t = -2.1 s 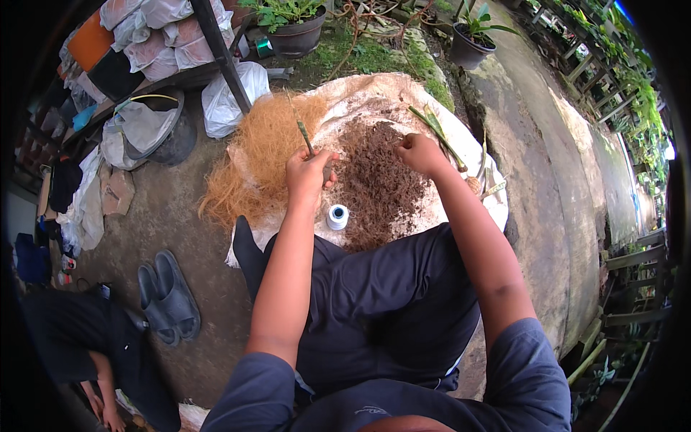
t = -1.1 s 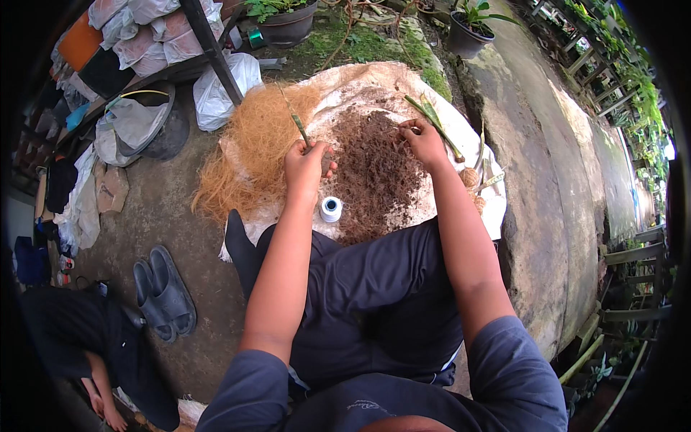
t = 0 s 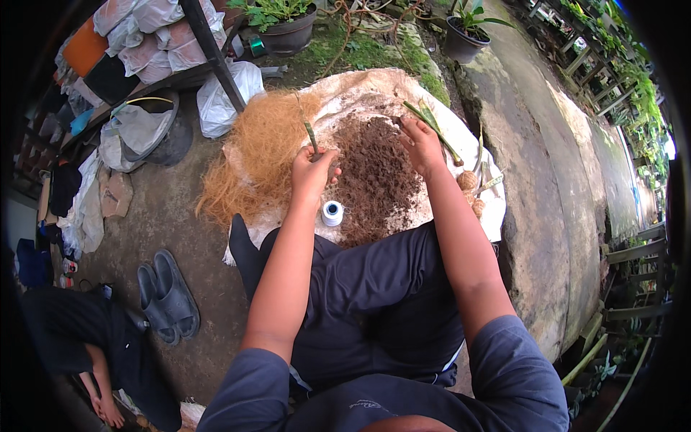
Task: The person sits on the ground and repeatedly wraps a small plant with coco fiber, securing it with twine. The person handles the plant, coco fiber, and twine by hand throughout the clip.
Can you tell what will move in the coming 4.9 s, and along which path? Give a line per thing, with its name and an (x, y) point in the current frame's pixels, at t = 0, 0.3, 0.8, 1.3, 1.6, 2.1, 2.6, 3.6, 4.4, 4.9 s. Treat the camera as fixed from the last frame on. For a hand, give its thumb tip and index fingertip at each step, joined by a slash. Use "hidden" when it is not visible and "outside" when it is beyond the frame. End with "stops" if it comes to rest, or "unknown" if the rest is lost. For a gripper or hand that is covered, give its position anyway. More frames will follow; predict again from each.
small green plant with soil ball: (325, 163) (328, 166) (329, 166) (334, 161) (339, 164) (342, 164) (338, 162) (341, 167) stops
left hand: (334, 151)/(323, 153) (335, 150)/(325, 152) (328, 152)/(330, 147) (330, 150)/(331, 146) (341, 151)/(341, 146) (343, 148)/(345, 144) (347, 151)/(342, 147) (342, 150)/(342, 150) (342, 148)/(349, 147) (350, 151)/(351, 153)
right hand: (405, 119)/(403, 120) (406, 122)/(404, 122) (397, 131)/(393, 125) (383, 137)/(374, 133) (372, 140)/(364, 138) (366, 146)/(361, 143) (367, 148)/(364, 148) (361, 161)/(359, 159) (369, 144)/(369, 150) (380, 131)/(378, 139)

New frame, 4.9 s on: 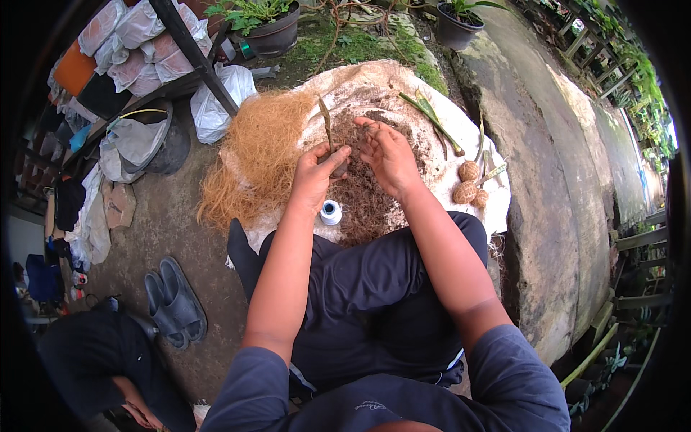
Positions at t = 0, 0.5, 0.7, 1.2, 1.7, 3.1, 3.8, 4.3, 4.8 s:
small green plant with soil ball: (338, 165) (332, 163) (328, 162) (302, 156) (318, 163) (341, 160) (328, 166) (320, 167) (360, 162)
left hand: (343, 148)/(345, 150) (335, 147)/(336, 148) (331, 144)/(332, 144) (292, 137)/(296, 138) (308, 141)/(316, 144) (333, 147)/(339, 136) (300, 141)/(330, 150) (302, 147)/(322, 152) (319, 136)/(325, 127)
right hand: (372, 126)/(370, 134) (359, 139)/(357, 146) (361, 141)/(356, 147) (383, 135)/(386, 148) (400, 122)/(392, 136) (333, 172)/(345, 137) (323, 183)/(335, 137) (319, 185)/(318, 155) (347, 150)/(342, 145)

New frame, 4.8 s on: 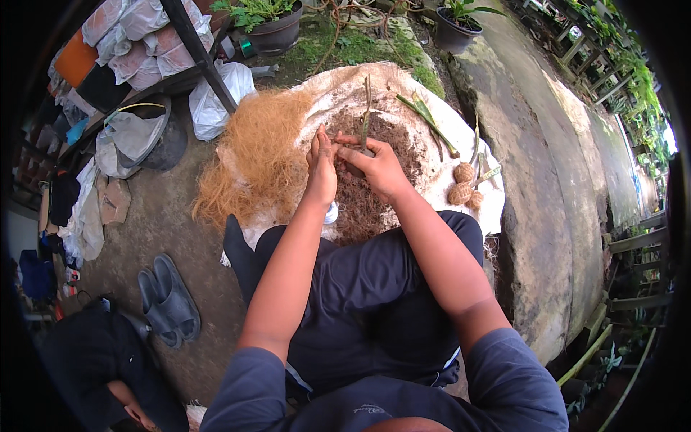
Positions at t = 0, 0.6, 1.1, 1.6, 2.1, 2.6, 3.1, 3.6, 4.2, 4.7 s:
small green plant with soil ball: (357, 161) (370, 161) (378, 159) (321, 167) (317, 163) stops
left hand: (317, 134)/(323, 126) (322, 135)/(347, 143) (323, 139)/(345, 149) (328, 148)/(323, 153) (316, 144)/(315, 149) (305, 140)/(305, 146) (301, 139)/(306, 146) stops
right hand: (345, 149)/(340, 144) (366, 138)/(358, 145) (373, 132)/(367, 145) (402, 126)/(397, 138) (379, 144)/(381, 145) (360, 161)/(355, 152) (400, 124)/(397, 127) (376, 168)/(387, 147) (381, 152)/(388, 142) (395, 153)/(406, 150)

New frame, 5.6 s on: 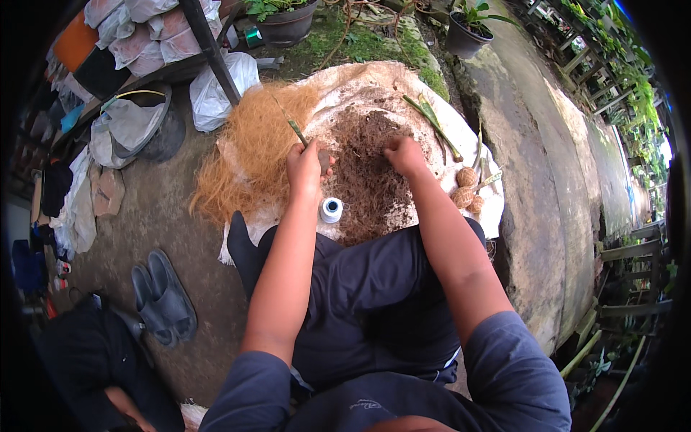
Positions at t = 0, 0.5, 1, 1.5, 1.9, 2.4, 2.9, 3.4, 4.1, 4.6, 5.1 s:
small green plant with soil ball: (322, 158) (321, 159) (321, 160) (323, 159) (325, 159) (329, 160) (332, 159) (330, 159) (332, 161) (335, 155) (343, 157)
left hand: (315, 140)/(317, 145) (316, 140)/(317, 147) (314, 140)/(317, 149) (318, 141)/(321, 149) (318, 140)/(321, 149) (327, 144)/(329, 151) (329, 144)/(330, 151) (326, 141)/(328, 148) (330, 141)/(332, 148) (327, 136)/(335, 143) (334, 136)/(344, 141)
right hand: (388, 155)/(390, 149) (390, 139)/(390, 138) (389, 154)/(384, 152) (376, 164)/(375, 164) (381, 162)/(379, 153) (389, 140)/(388, 145) (394, 153)/(393, 145) (412, 143)/(408, 140) (416, 135)/(408, 133) (411, 124)/(397, 120) (359, 148)/(358, 142)

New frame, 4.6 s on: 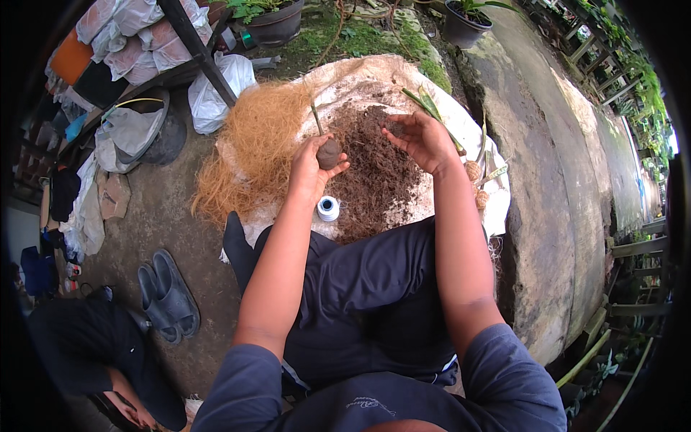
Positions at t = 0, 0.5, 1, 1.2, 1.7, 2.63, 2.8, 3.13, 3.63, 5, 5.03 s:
left hand: (319, 135)/(328, 141) (325, 134)/(336, 139) (337, 141)/(343, 134) (328, 137)/(339, 133) (344, 136)/(350, 138) (340, 138)/(342, 142) (338, 135)/(342, 140) (346, 140)/(347, 137) (336, 142)/(334, 139) (315, 138)/(320, 139) (316, 139)/(320, 140)
right hand: (405, 119)/(391, 115) (350, 145)/(350, 140) (355, 130)/(357, 126) (360, 125)/(359, 120) (352, 142)/(354, 138) (349, 147)/(347, 146) (348, 142)/(345, 149) (355, 137)/(353, 145) (353, 137)/(351, 141) (405, 116)/(407, 129) (405, 121)/(407, 133)

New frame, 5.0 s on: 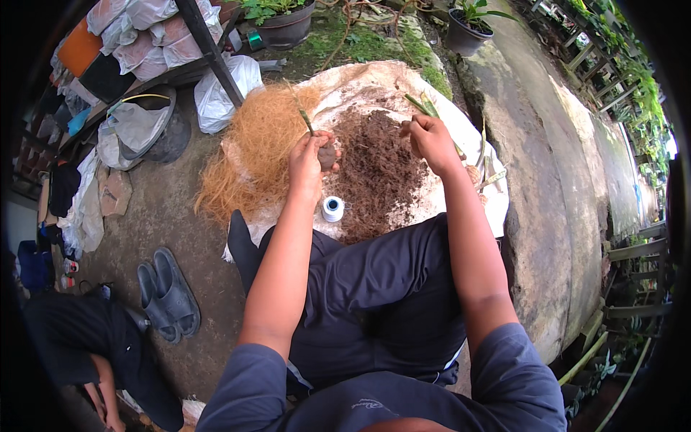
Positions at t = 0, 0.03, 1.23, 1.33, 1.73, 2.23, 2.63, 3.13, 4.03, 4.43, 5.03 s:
right hand: (408, 117)/(410, 130) (408, 122)/(410, 134) (423, 104)/(410, 109) (418, 111)/(408, 120) (380, 163)/(381, 169) (373, 197)/(362, 193) (372, 202)/(357, 192) (373, 199)/(359, 191) (396, 150)/(395, 148) (399, 136)/(396, 130) (382, 152)/(391, 141)

